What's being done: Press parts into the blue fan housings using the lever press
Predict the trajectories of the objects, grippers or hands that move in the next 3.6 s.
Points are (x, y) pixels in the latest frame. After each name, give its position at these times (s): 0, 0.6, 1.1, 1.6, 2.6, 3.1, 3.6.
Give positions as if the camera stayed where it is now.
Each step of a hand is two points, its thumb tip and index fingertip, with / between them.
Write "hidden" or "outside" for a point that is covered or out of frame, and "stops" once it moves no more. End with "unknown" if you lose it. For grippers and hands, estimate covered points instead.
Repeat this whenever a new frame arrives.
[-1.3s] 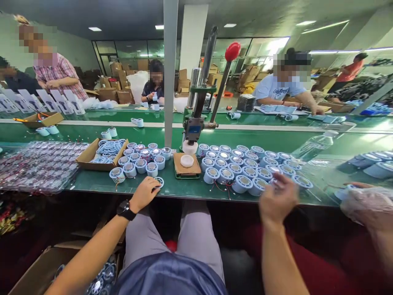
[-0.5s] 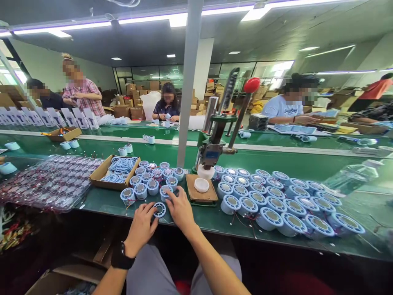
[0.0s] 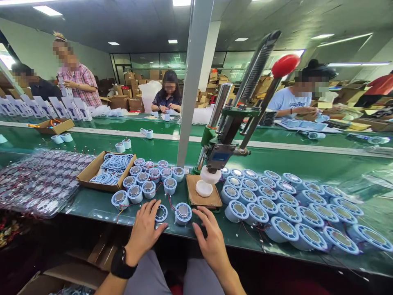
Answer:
press lever with red knob: (285, 66) (285, 66) (285, 66) (285, 66) (285, 66) (349, 90) hidden
blue slotted ring: (160, 214) (161, 209) (188, 216) (190, 214) (195, 181) hidden hidden
blue fan housing: (182, 214) (187, 215) (188, 221) (189, 219) (194, 184) (205, 185) (207, 186)
left hand: (161, 219)/(161, 201) (165, 214)/(160, 202) (182, 224)/(188, 202) (183, 224)/(189, 198) (199, 191)/(197, 177) (201, 186)/(198, 170) (173, 193)/(177, 184)
right hand: (192, 220)/(188, 210) (188, 220)/(188, 207) (188, 220)/(197, 203) (190, 218)/(203, 202) (304, 80)/(309, 53) (377, 71)/(298, 67) unknown

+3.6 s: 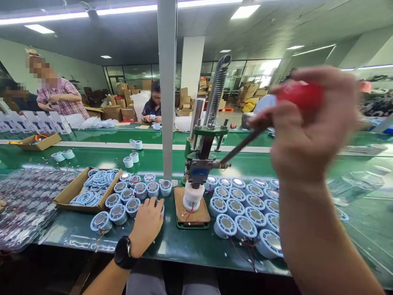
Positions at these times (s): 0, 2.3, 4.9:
blue fan housing: (159, 208) (191, 200) (191, 200)
left hand: (157, 211)/(162, 199) (146, 241)/(149, 221) (140, 157)/(135, 145)

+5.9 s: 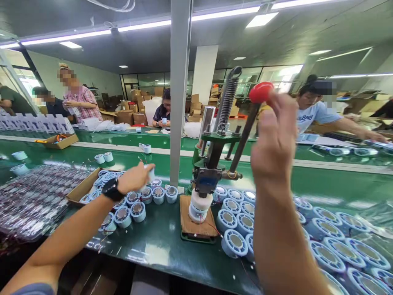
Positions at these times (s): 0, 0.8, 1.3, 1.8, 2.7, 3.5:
blue fan housing: (198, 211) (217, 251) outside hidden hidden hidden
blue slotted ring: hidden (216, 246) outside hidden hidden hidden
blue fan housing: (150, 172) (166, 208) (166, 208) (166, 208) (215, 262) (178, 252)
blue slotted ring: hidden hidden hidden (162, 244) (160, 243) (178, 247)
blue fan housing: (143, 174) (151, 214) stops
right hand: (261, 119)/(258, 101) (209, 247)/(224, 230) outside (271, 270)/(267, 242) (212, 270)/(209, 259) (182, 261)/(180, 235)

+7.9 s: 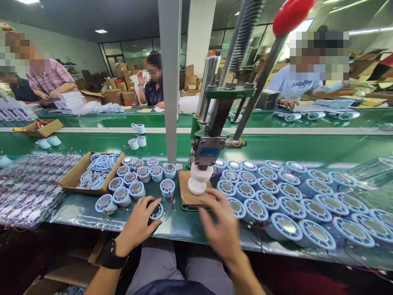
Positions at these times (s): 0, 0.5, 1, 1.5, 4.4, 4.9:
blue fan housing: (167, 188) (175, 214) (174, 216) (173, 215) (318, 222) hidden
blue slotted ring: (156, 211) (162, 214) (173, 213) (174, 213) (310, 219) hidden
blue fan housing: (141, 141) (141, 141) (141, 141) (141, 141) (163, 183) (161, 183)
left hand: (155, 218)/(162, 202) (163, 222)/(159, 198) (170, 223)/(172, 200) (176, 220)/(175, 201) (160, 184)/(169, 178) (115, 174)/(119, 166)
right hand: (187, 203)/(182, 192) (177, 222)/(172, 205) (180, 224)/(181, 202) (194, 214)/(187, 190) (287, 217)/(310, 205) unknown

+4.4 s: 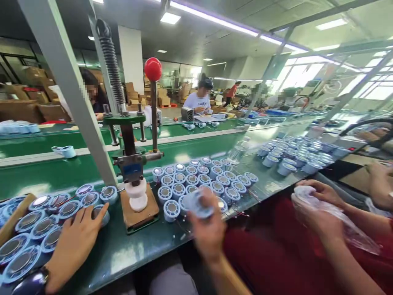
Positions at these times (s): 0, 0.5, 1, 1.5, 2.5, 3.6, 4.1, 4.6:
blue fan housing: (51, 176) (51, 176) (51, 176) (68, 268) (117, 252) (106, 253) (106, 251) (113, 201)
blue slotted ring: hidden hidden hidden (42, 259) (90, 257) (116, 249) (117, 250) (116, 196)
blue fan housing: (101, 215) (95, 220) stops
left hand: (94, 219)/(109, 206) (5, 237)/(19, 219) outside (31, 278)/(46, 262) (92, 266)/(92, 235) (109, 265)/(118, 225) (116, 262)/(116, 233) (124, 204)/(122, 190)

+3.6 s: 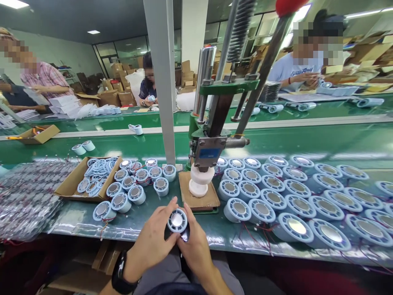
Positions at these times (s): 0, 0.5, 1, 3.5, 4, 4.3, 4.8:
press lever with red knob: (290, 5) (290, 5) (277, 2) outside stops
blue fan housing: (177, 225) (177, 224) (179, 178) outside hidden hidden hidden
blue slotted ring: (177, 220) (177, 221) (179, 175) outside hidden hidden hidden
blue fan housing: (161, 186) (161, 186) (161, 186) (161, 186) (161, 186) (161, 186) (164, 194)
blue slotted ring: hidden hidden hidden (159, 212) (156, 216) (158, 214) (146, 217)
left hand: (172, 231)/(180, 202) (177, 231)/(176, 207) (188, 184)/(184, 170) (155, 221)/(164, 206) (154, 221)/(160, 204) (155, 222)/(160, 203) (149, 222)/(143, 204)
right hand: (183, 232)/(183, 205) (186, 235)/(175, 208) outside outside unknown

